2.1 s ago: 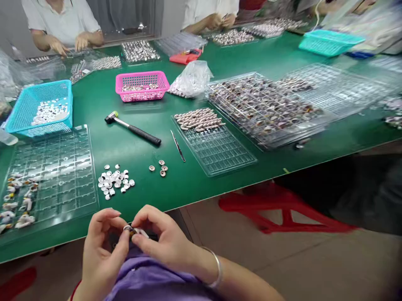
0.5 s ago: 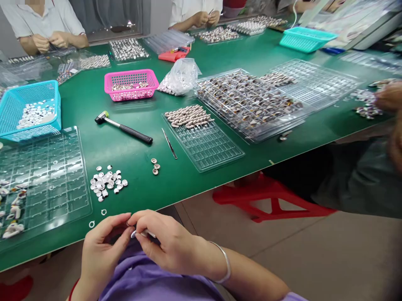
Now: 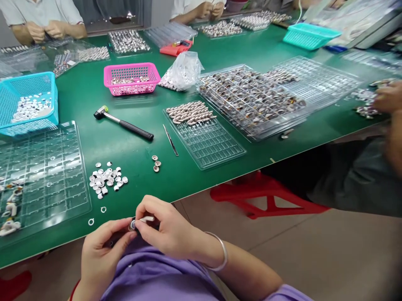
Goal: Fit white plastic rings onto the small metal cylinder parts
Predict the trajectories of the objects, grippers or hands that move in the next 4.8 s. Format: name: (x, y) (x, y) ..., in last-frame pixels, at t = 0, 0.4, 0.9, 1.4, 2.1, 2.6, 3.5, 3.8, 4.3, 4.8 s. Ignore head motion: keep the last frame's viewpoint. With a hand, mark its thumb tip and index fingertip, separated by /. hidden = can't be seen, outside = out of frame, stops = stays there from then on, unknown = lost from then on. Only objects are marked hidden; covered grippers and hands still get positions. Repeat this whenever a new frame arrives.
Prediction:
white earbud-shaped part: (140, 222) (138, 224) (138, 224) (137, 221) (131, 225) (138, 231) (126, 231) (127, 233) (137, 235) (137, 233)
small round metal cap: (133, 225) (132, 226) (131, 227) (128, 228) (124, 229) (125, 230) (125, 232) (127, 234) (132, 230) (133, 227)
left hand: (133, 234)/(134, 223) (133, 233)/(132, 224) (129, 234)/(131, 227) (126, 236)/(131, 229) (128, 233)/(124, 226) (130, 238)/(132, 233) (127, 237)/(123, 229) (128, 237)/(127, 233) (136, 234)/(134, 234) (135, 231)/(135, 234)
right hand: (139, 223)/(143, 227) (138, 225)/(141, 230) (137, 226)/(142, 231) (130, 231)/(131, 225) (123, 231)/(128, 230) (125, 241)/(131, 238) (135, 235)/(126, 233) (137, 234)/(125, 240) (136, 232)/(136, 233) (137, 231)/(139, 229)

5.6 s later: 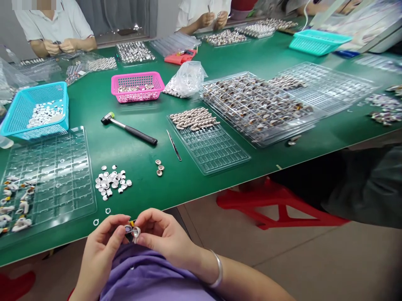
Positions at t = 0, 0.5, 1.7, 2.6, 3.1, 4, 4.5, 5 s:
white earbud-shaped part: (133, 232) (135, 230) (137, 236) (139, 246) (143, 259) (136, 244) stops
small round metal cap: (128, 229) (129, 226) (134, 234) (139, 247) (143, 258) (135, 244) stops
left hand: (124, 226)/(127, 222) (127, 235)/(129, 232) (132, 235)/(130, 240) (138, 238)/(130, 238) (143, 263)/(132, 244) (135, 249)/(135, 246) (138, 249)/(134, 242) (137, 249)/(134, 246)
right hand: (136, 242)/(137, 228) (132, 246)/(137, 227) (133, 251)/(138, 233) (135, 244)/(132, 243) unknown

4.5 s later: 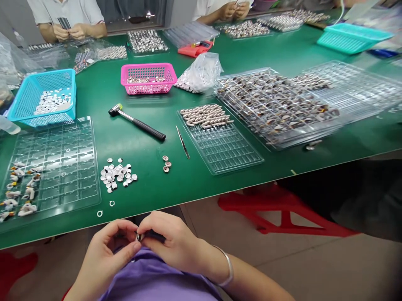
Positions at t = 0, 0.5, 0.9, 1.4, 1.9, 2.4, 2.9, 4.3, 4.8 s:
left hand: (141, 242)/(137, 235) (140, 242)/(137, 239) (142, 241)/(137, 238) (139, 242)/(136, 231) (138, 243)/(136, 236) (140, 244)/(139, 236) (139, 246)/(139, 236) (138, 248)/(144, 239) (136, 248)/(144, 240)
right hand: (142, 237)/(139, 239) (146, 238)/(139, 242) (149, 238)/(141, 242) (150, 239)/(141, 241) (150, 238)/(143, 242) (146, 241)/(141, 241) (148, 240)/(141, 241) (152, 243)/(143, 242) (156, 242)/(141, 238)

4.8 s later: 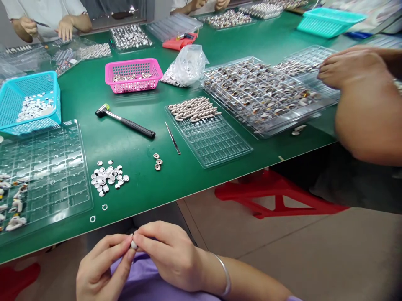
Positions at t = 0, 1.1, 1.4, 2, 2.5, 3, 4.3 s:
left hand: (130, 254)/(137, 245) (125, 252)/(135, 242) (126, 253)/(135, 243) (130, 251)/(130, 241) (129, 253)/(131, 244) (127, 255)/(134, 243) (122, 256)/(132, 246)
right hand: (148, 246)/(132, 244) (144, 238)/(132, 245) (147, 241)/(132, 247) (142, 243)/(131, 242) (146, 245)/(132, 246) (145, 244)/(132, 246) (142, 239)/(134, 248)

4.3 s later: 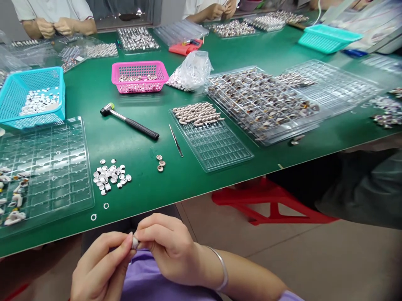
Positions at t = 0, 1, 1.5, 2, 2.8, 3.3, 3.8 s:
white earbud-shaped part: (135, 242) (135, 247) (136, 247) (136, 245) (136, 245) (139, 253) (145, 256)
left hand: (124, 254)/(135, 245) (128, 252)/(139, 251) (132, 247)/(135, 251) (128, 252)/(139, 247) (132, 258)/(136, 247) (134, 260)/(142, 267) (135, 257)/(147, 268)
right hand: (146, 238)/(137, 247) (146, 245)/(143, 259) (143, 247)/(144, 254) (146, 244)/(136, 246) (149, 244)/(137, 251) (157, 252)/(143, 267) (155, 252)/(146, 263)

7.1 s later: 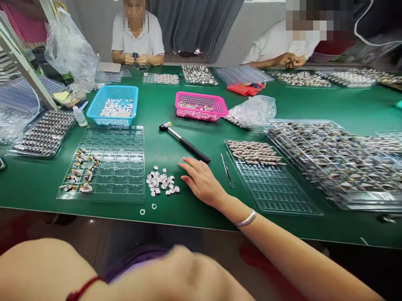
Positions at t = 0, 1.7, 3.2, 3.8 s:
clear plastic tray with a few earbud parts: (107, 162) (98, 157) (109, 152) (109, 152)
white earbud-shaped part with yellow tab: hidden hidden (150, 164) (174, 203)
left hand: (167, 241)/(181, 242) (78, 178)/(81, 170) (155, 170)/(150, 167) (174, 208)/(171, 208)
right hand: (182, 176)/(177, 166) (132, 128)/(133, 123) (152, 158)/(150, 156) (183, 210)/(176, 203)

